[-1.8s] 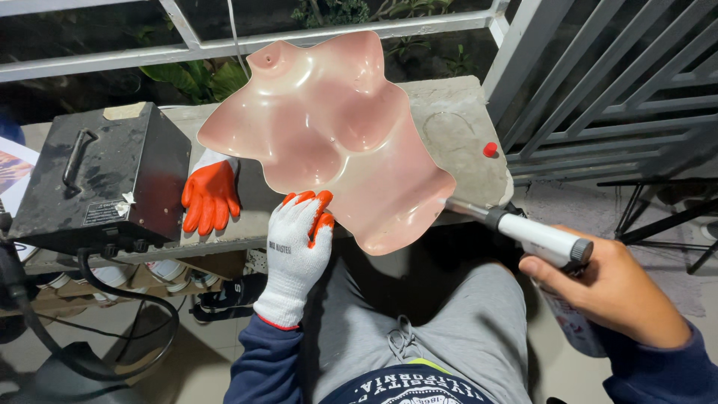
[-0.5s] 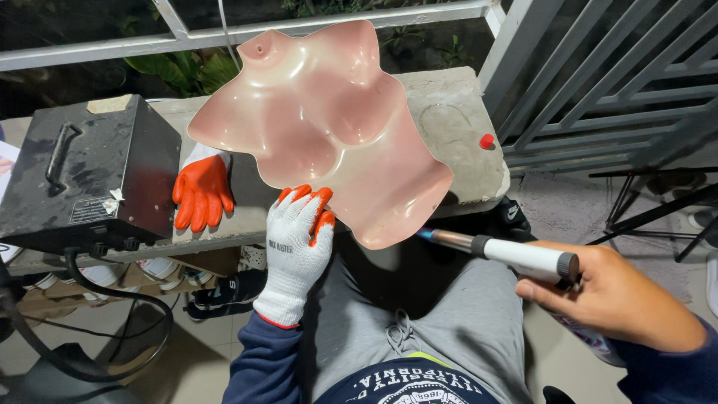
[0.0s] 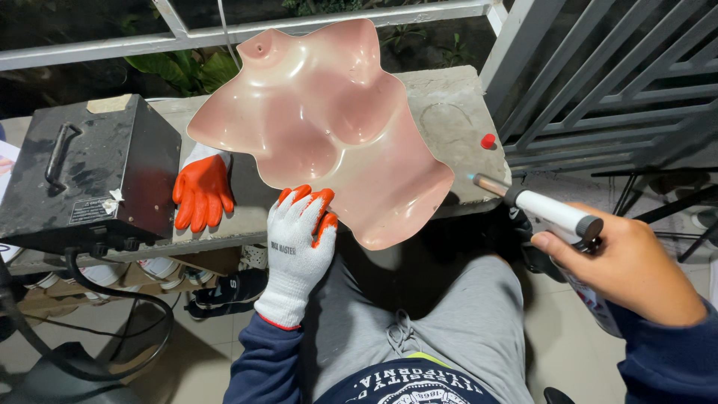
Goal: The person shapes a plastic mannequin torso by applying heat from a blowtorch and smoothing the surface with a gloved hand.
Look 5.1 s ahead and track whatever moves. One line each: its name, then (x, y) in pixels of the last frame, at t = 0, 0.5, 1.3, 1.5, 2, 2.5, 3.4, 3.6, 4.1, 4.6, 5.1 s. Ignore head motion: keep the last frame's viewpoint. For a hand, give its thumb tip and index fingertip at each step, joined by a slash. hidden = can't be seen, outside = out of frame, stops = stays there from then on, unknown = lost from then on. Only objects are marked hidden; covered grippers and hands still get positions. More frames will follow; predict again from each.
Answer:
white blowtorch with gas canister: (555, 215) (526, 223) (507, 220) (535, 210) (519, 228) (534, 219) (523, 228) (518, 222) (512, 227) (514, 227) (499, 240)
left hand: (327, 213)/(331, 196) (326, 213)/(329, 196) (305, 215)/(308, 192) (305, 209)/(310, 187) (316, 216)/(323, 200) (317, 218)/(322, 198) (315, 207)/(321, 198) (309, 199)/(312, 185) (315, 203)/(316, 195) (311, 205)/(316, 193) (308, 208)/(314, 192)
right hand: (541, 242)/(547, 230) (513, 251)/(513, 226) (495, 247)/(494, 225) (517, 237)/(521, 218) (504, 260)/(499, 236) (518, 254)/(514, 220) (511, 260)/(501, 232) (504, 254)/(502, 227) (500, 258)/(500, 227) (503, 258)/(499, 230) (491, 275)/(490, 268)

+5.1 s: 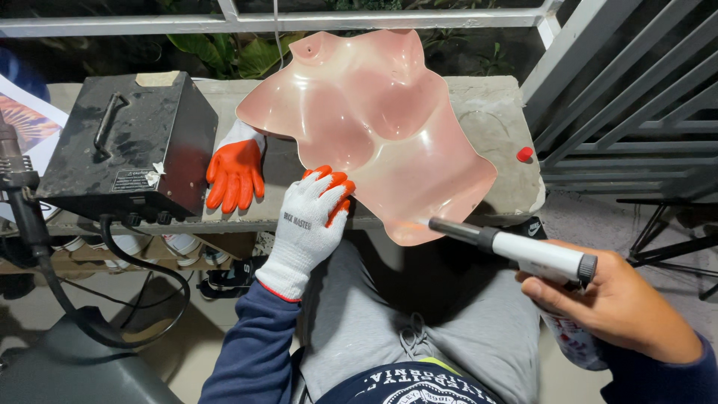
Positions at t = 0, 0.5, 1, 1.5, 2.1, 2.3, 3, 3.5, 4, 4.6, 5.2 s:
pink plastic mannequin torso: (371, 134) (374, 133) (374, 131) (380, 129) (380, 131) (380, 131) (380, 130) (381, 128) (382, 123) stops
white blowtorch with gas canister: (538, 256) (573, 240) (598, 255) (619, 277) (603, 261) (604, 271) (601, 267) (614, 267) (619, 271) (569, 305) (579, 318)
left hand: (344, 202)/(352, 187) (348, 202)/(354, 184) (368, 213)/(368, 188) (392, 229)/(396, 206) (388, 233)/(395, 211) (388, 233)/(396, 213) (389, 234)/(398, 210) (384, 220)/(389, 193) (363, 185)/(368, 168) (361, 180)/(368, 160) (360, 186)/(367, 162)
right hand: (527, 290)/(525, 283) (557, 272)/(553, 244) (582, 288)/(569, 257) (609, 313)/(590, 274) (592, 296)/(587, 262) (592, 306)/(581, 278) (590, 303)/(577, 271) (601, 299)/(588, 272) (599, 300)/(596, 282) (549, 325)/(539, 298) (556, 336)/(543, 311)

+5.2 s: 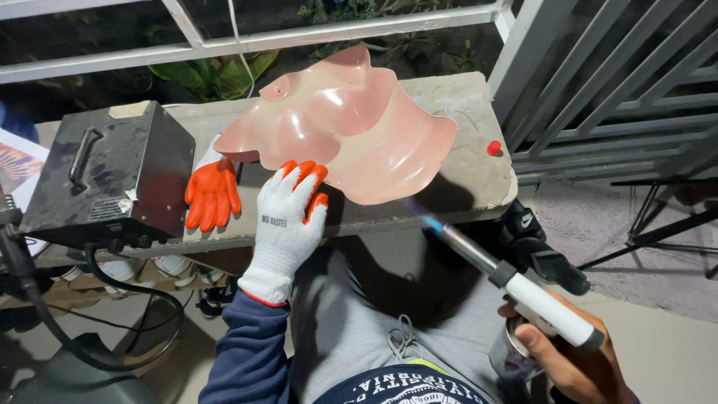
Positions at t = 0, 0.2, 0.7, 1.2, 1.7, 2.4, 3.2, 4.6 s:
white blowtorch with gas canister: (544, 309) (560, 302) (585, 266) (578, 263) (557, 287) (566, 293) (519, 328) (590, 234)
left hand: (318, 196)/(322, 173) (310, 194)/(315, 169) (279, 200)/(276, 227) (319, 209)/(315, 188) (325, 209)/(322, 187) (306, 198)/(305, 169) (226, 194)/(227, 166) (249, 223)/(247, 208)
right hand: (522, 328)/(512, 304) (539, 326)/(530, 300) (562, 288)/(555, 263) (560, 289)/(549, 274) (542, 313)/(525, 285) (548, 316)/(527, 298) (495, 347)/(487, 318) (569, 250)/(560, 246)

